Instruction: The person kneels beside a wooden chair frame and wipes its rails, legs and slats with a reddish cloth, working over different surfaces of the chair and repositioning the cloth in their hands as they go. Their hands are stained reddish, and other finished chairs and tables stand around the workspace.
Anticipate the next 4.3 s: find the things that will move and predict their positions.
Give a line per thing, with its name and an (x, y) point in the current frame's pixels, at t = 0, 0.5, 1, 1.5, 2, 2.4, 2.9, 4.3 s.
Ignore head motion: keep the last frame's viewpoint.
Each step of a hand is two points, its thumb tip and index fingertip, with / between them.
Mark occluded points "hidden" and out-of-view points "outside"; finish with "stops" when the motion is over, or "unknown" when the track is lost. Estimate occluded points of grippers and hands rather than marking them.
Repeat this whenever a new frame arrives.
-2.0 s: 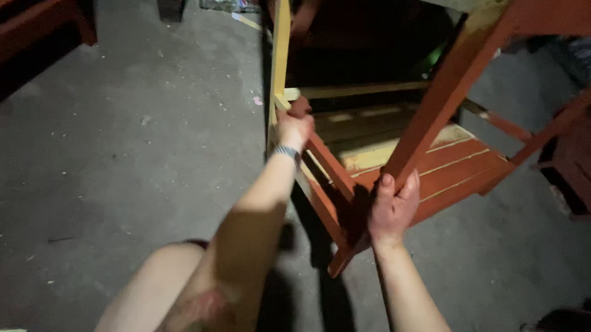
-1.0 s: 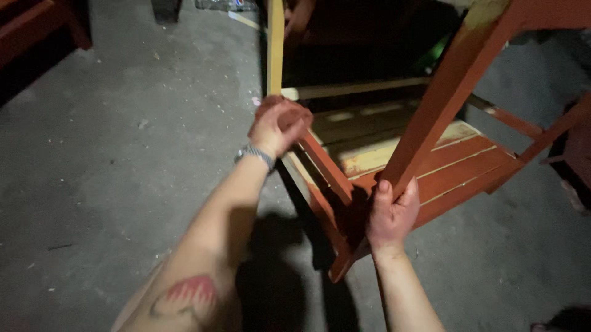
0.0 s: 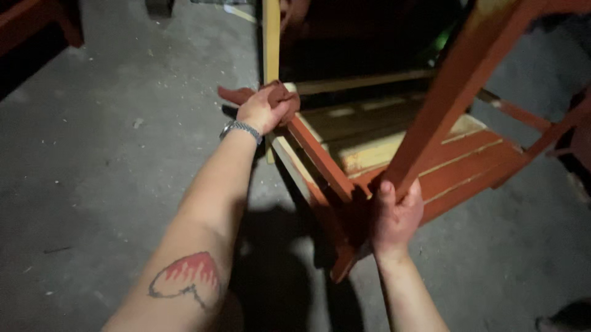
reddish-brown cloth: (275, 98) (278, 124) (286, 105) (277, 98) (313, 159) (331, 173) (331, 202) (393, 181)
partly stained wooden slatted frame: (406, 120) (407, 113) (401, 114) (405, 115) (408, 100) (411, 91) outside outside
left hand: (288, 102)/(287, 92) (282, 119)/(284, 111) (299, 105)/(282, 108) (289, 94)/(285, 93) (318, 157)/(318, 155) (345, 171)/(345, 162) (305, 185)/(332, 174) (280, 200)/(289, 187)
right hand: (384, 180)/(386, 175) (380, 172)/(385, 163) (385, 175)/(387, 168) (385, 176)/(387, 169) (379, 174)/(385, 161) (373, 164)/(378, 158) (370, 154)/(385, 131) (401, 194)/(449, 191)

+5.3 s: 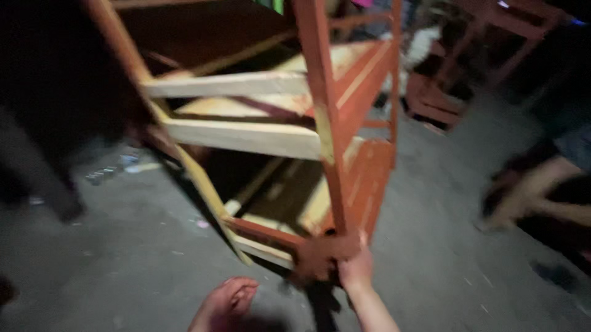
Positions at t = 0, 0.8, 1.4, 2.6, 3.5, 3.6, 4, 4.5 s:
reddish-brown cloth: (323, 256) (286, 173) (298, 175) (293, 167) (213, 188) (215, 170) (277, 162) (232, 157)
left hand: (248, 287)/(250, 281) (235, 214)/(236, 195) (255, 174)/(252, 124) (256, 179)/(257, 120) (207, 160)/(221, 162) (207, 157)/(221, 156) (326, 188)/(334, 177) (273, 153)/(274, 172)
right hand: (338, 238)/(349, 229) (321, 159)/(369, 111) (331, 159)/(366, 110) (336, 153)/(364, 109) (333, 160)/(345, 140) (348, 153)/(359, 141) (361, 155)/(344, 150) (349, 149)/(333, 151)

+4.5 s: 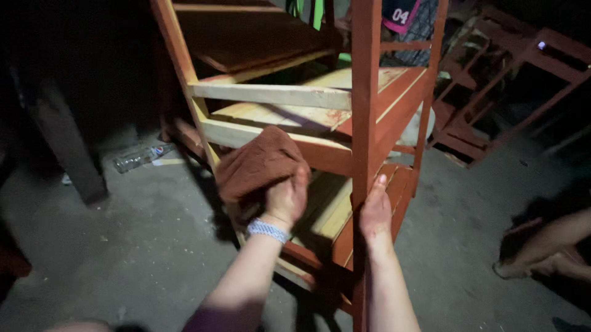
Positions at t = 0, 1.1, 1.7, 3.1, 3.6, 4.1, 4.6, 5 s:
reddish-brown cloth: (259, 168) (262, 160) (373, 225) (342, 265) (331, 272) (356, 284) (387, 227) (349, 187)
left hand: (300, 170)/(297, 188) (302, 168)/(302, 182) (378, 253)/(380, 232) (319, 204)/(331, 209) (313, 208)/(323, 213) (314, 210)/(323, 212) (345, 273)/(340, 206) (314, 181)/(333, 175)
right hand: (382, 178)/(362, 177) (292, 239)/(302, 217) (441, 231)/(454, 212) (364, 224)/(387, 207) (362, 253)/(395, 240) (399, 279)/(397, 278) (444, 236)/(415, 217) (343, 198)/(402, 180)

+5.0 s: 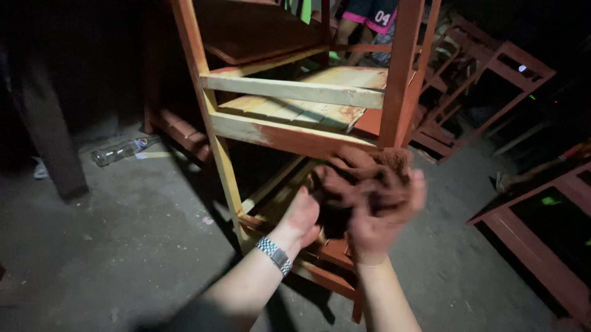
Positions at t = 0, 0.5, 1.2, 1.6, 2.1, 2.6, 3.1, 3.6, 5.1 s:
reddish-brown cloth: (360, 183) (322, 167) (211, 150) (235, 150) (219, 149) (260, 190) (231, 178) (245, 149) (209, 121)
left hand: (321, 177)/(337, 172) (277, 158)/(290, 155) (186, 160)/(194, 146) (207, 160)/(221, 154) (206, 164)/(213, 157) (257, 194)/(243, 171) (232, 159)/(206, 144) (264, 180)/(255, 156) (221, 118)/(186, 96)
right hand: (364, 193)/(417, 177) (324, 189)/(325, 147) (213, 152)/(199, 124) (252, 168)/(238, 139) (230, 163)/(222, 139) (274, 185)/(262, 168) (263, 159)/(274, 145) (297, 178)/(297, 173) (300, 153)/(286, 169)

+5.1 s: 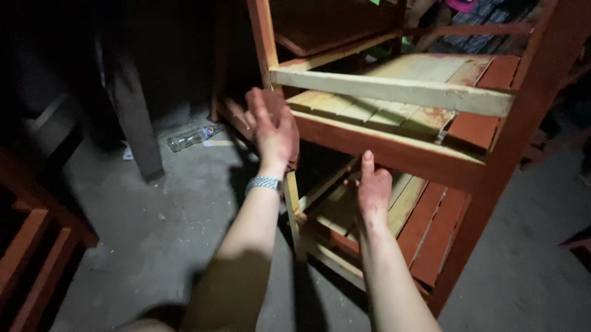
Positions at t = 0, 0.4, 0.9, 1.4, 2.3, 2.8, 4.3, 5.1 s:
reddish-brown cloth: (275, 115) (276, 127) (281, 145) (301, 147) (335, 153) (368, 183) (498, 219) (495, 208)
partly stained wooden slatted frame: (402, 106) (404, 105) (405, 103) (443, 122) (558, 162) (547, 195) outside outside
left hand: (287, 112)/(254, 89) (291, 135)/(270, 112) (289, 136)/(266, 115) (315, 153)/(296, 124) (343, 154)/(323, 119) (375, 175)/(357, 128) (435, 184)/(455, 153) (450, 184)/(461, 163)
right hand: (370, 153)/(352, 169) (377, 154)/(374, 188) (375, 155)/(375, 184) (400, 186)/(380, 198) (426, 231)/(420, 211) (414, 256)/(411, 235) (463, 245)/(510, 200) (465, 235)/(507, 193)

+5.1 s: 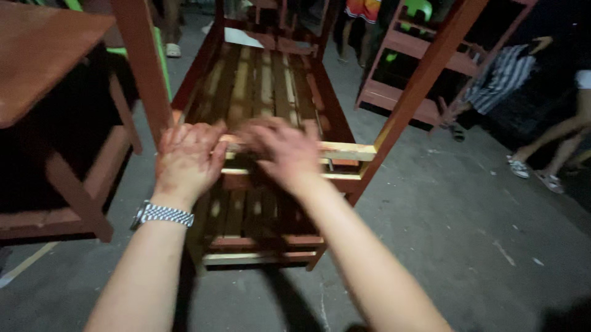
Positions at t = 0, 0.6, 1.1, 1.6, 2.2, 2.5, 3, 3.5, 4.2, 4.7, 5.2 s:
reddish-brown cloth: (260, 138) (291, 155) (344, 143) (357, 155) (373, 144) (373, 133) (449, 10) (371, 141) (338, 222) (308, 218) (328, 196)
partly stained wooden slatted frame: (259, 106) (258, 104) (269, 105) (270, 96) (270, 96) (269, 92) (269, 93) (265, 96) (269, 99) (274, 102) (274, 102)
left hand: (225, 145)/(221, 126) (231, 137)/(221, 133) (231, 142)/(220, 133) (240, 151)/(218, 131) (239, 149)/(219, 132) (240, 148)/(219, 129) (238, 151)/(219, 131) (236, 153)/(217, 137) (239, 149)/(218, 130) (291, 171)/(297, 170) (346, 136)/(358, 91)
right hand: (262, 166)/(257, 125) (253, 151)/(256, 123) (340, 159)/(346, 133) (360, 168)/(364, 141) (362, 166)/(356, 141) (374, 151)/(365, 133) (418, 27)/(427, 6) (354, 166)/(365, 139) (369, 210)/(366, 174) (351, 223)/(345, 187) (331, 204)/(325, 189)

